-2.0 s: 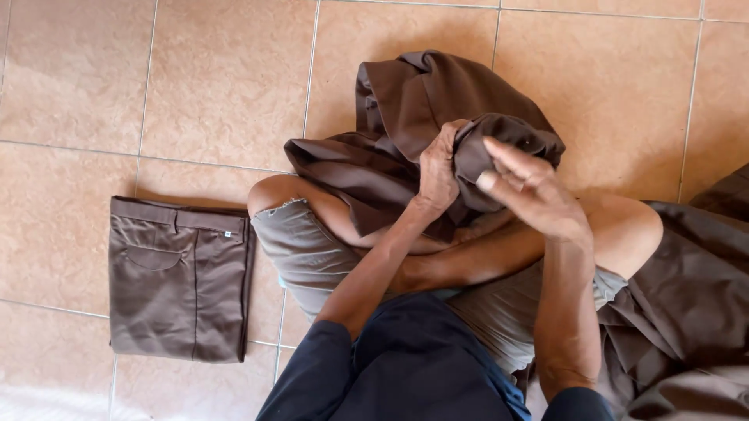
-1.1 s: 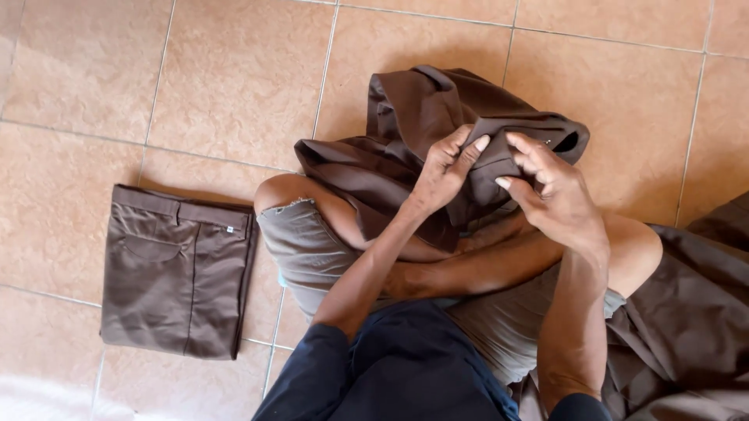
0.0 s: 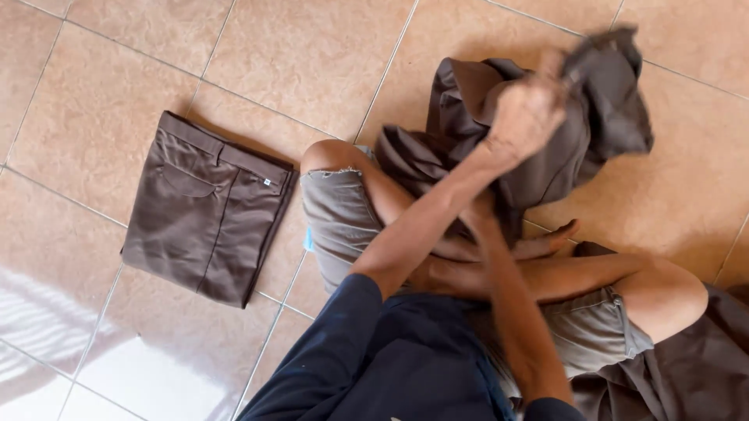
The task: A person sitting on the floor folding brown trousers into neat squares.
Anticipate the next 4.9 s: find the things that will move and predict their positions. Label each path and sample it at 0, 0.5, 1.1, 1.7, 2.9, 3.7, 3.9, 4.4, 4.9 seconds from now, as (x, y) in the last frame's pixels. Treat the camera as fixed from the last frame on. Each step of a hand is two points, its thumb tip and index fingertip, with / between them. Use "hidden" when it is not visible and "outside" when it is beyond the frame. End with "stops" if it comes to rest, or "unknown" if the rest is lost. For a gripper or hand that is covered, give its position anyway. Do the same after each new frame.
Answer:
brown trousers: (515, 146) (562, 123) (565, 129) (543, 118) (549, 123) (574, 126) (578, 124) (492, 106) (466, 121)
left hand: (560, 79)/(555, 74) (386, 107)/(362, 108) (365, 103)/(344, 104) (364, 104)/(358, 101) (361, 99)/(355, 98) (456, 128)/(425, 97) (528, 160)/(548, 133) (427, 51)/(436, 36) (375, 66)/(381, 47)
right hand: (464, 189)/(469, 173) (519, 190)/(540, 156) (583, 164)/(610, 153) (586, 152)/(580, 139) (564, 164)/(561, 159) (563, 150)/(559, 150) (564, 145)/(558, 144) (596, 148)/(603, 140) (573, 182)/(568, 173)

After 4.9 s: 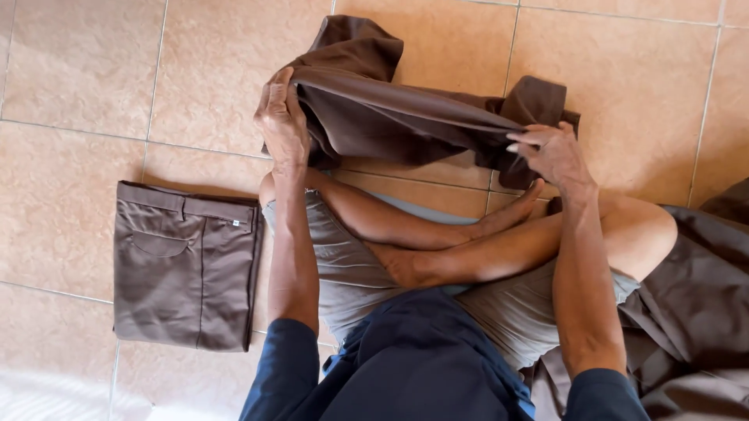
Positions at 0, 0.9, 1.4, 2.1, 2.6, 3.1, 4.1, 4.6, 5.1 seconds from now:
brown trousers: (398, 117) (435, 114) (435, 115) (428, 120) (434, 59) (414, 96) (371, 94) (377, 92) (395, 101)
left hand: (291, 89)/(290, 70) (286, 116)/(288, 105) (285, 115)/(286, 105) (324, 113)/(323, 102) (234, 79)/(235, 72) (377, 134)/(376, 111) (327, 131)/(320, 114) (359, 139)/(348, 124) (381, 150)/(379, 140)
right hand: (520, 146)/(513, 138) (534, 177)/(539, 156) (530, 162)/(534, 157) (630, 98)/(629, 83) (567, 123)/(573, 98) (493, 162)/(496, 158) (505, 152)/(510, 151) (509, 138)/(518, 139) (545, 134)/(545, 144)

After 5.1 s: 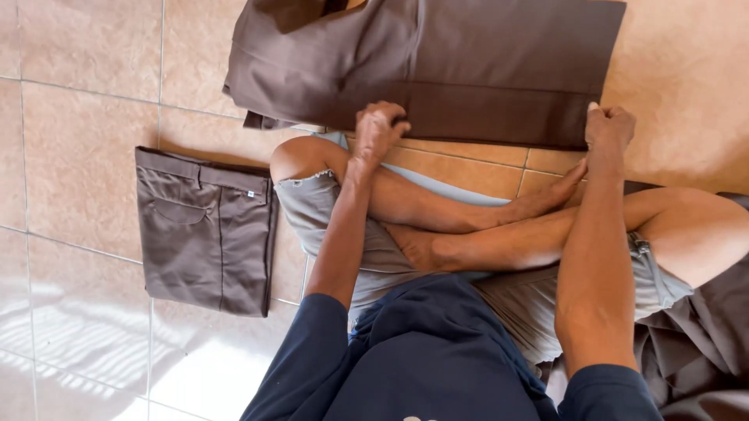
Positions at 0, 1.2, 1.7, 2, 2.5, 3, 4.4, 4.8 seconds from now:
brown trousers: (421, 64) (391, 64) (443, 73) (441, 75) (425, 74) (361, 75) (449, 64) (446, 66)
left hand: (401, 124)/(400, 112) (412, 128)/(405, 130) (402, 118)/(402, 94) (409, 110)/(399, 77) (497, 144)/(501, 112) (436, 112)/(440, 99) (440, 117)/(433, 99) (459, 114)/(438, 95)
right hand: (597, 105)/(595, 117) (536, 96)/(547, 100) (550, 104)/(581, 80) (574, 113)/(594, 98) (591, 103)/(588, 92) (407, 92)/(395, 71) (509, 114)/(544, 86) (506, 117)/(542, 90)

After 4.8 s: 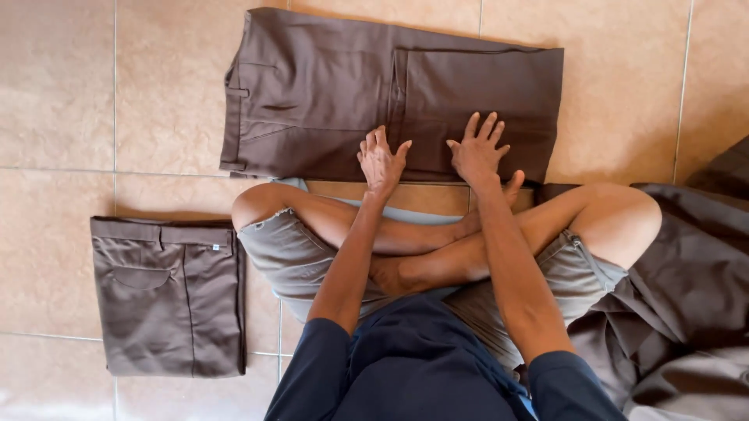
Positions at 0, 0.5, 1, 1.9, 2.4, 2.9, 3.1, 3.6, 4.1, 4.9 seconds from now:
brown trousers: (392, 103) (400, 99) (391, 105) (408, 107) (342, 91) (386, 98) (398, 102) (427, 102) (395, 105) (386, 98)
left hand: (410, 143)/(388, 128) (400, 139)/(394, 120) (397, 159)/(395, 136) (426, 161)/(422, 148) (419, 152)/(421, 145) (411, 178)/(417, 186) (382, 148)/(364, 128) (365, 133)/(331, 127) (360, 109)/(335, 80) (407, 165)/(412, 153)
right hand: (451, 141)/(477, 116) (435, 148)/(464, 115) (477, 129)/(483, 125) (567, 51)/(578, 47) (367, 73)/(380, 66) (464, 121)/(486, 116) (452, 119)/(487, 98) (443, 129)/(475, 109) (418, 99)/(429, 85) (453, 150)/(455, 154)

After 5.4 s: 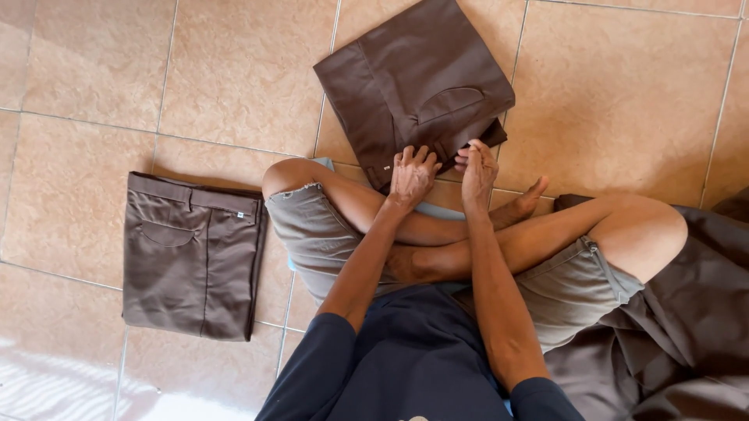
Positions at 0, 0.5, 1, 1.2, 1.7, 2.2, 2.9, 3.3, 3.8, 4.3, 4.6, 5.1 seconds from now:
brown trousers: (415, 91) (419, 86) (424, 89) (416, 85) (414, 81) (410, 80) (425, 87) (484, 77) (457, 91) (450, 93) (446, 91) (437, 88)
left hand: (440, 162)/(433, 156) (434, 142)/(432, 146) (430, 142)/(430, 143) (434, 149)/(429, 142) (434, 147)/(430, 141) (436, 144)/(429, 139) (396, 153)/(376, 149) (399, 129)/(379, 125) (404, 156)/(383, 144) (396, 102)/(375, 83) (379, 73)/(356, 51) (392, 103)/(369, 69)
right hand: (473, 147)/(470, 142) (455, 147)/(461, 124) (492, 148)/(494, 147) (508, 142)/(505, 151) (491, 138)/(500, 135) (469, 117)/(495, 96) (449, 151)/(466, 155) (553, 117)/(575, 117) (551, 119)/(558, 121) (535, 120)/(547, 118) (535, 122)/(542, 117) (501, 139)/(515, 138)

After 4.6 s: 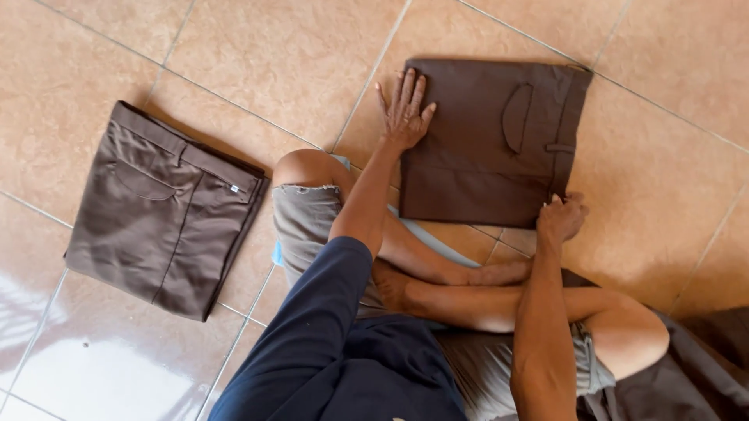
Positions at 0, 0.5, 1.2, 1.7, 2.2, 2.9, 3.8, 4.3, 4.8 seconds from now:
left hand: (436, 104)/(422, 75) (436, 134)/(428, 96) (437, 166)/(411, 121) (401, 132)/(389, 123) (405, 137)/(395, 134) (428, 145)/(419, 116) (419, 136)/(411, 116) (408, 134)/(396, 123) (419, 132)/(408, 112)
right hand: (559, 198)/(568, 196) (522, 202)/(534, 205) (482, 187)/(521, 171) (522, 184)/(540, 187) (535, 186)/(546, 194) (513, 178)/(541, 165) (502, 174)/(509, 153) (527, 184)/(548, 190) (530, 185)/(552, 189)

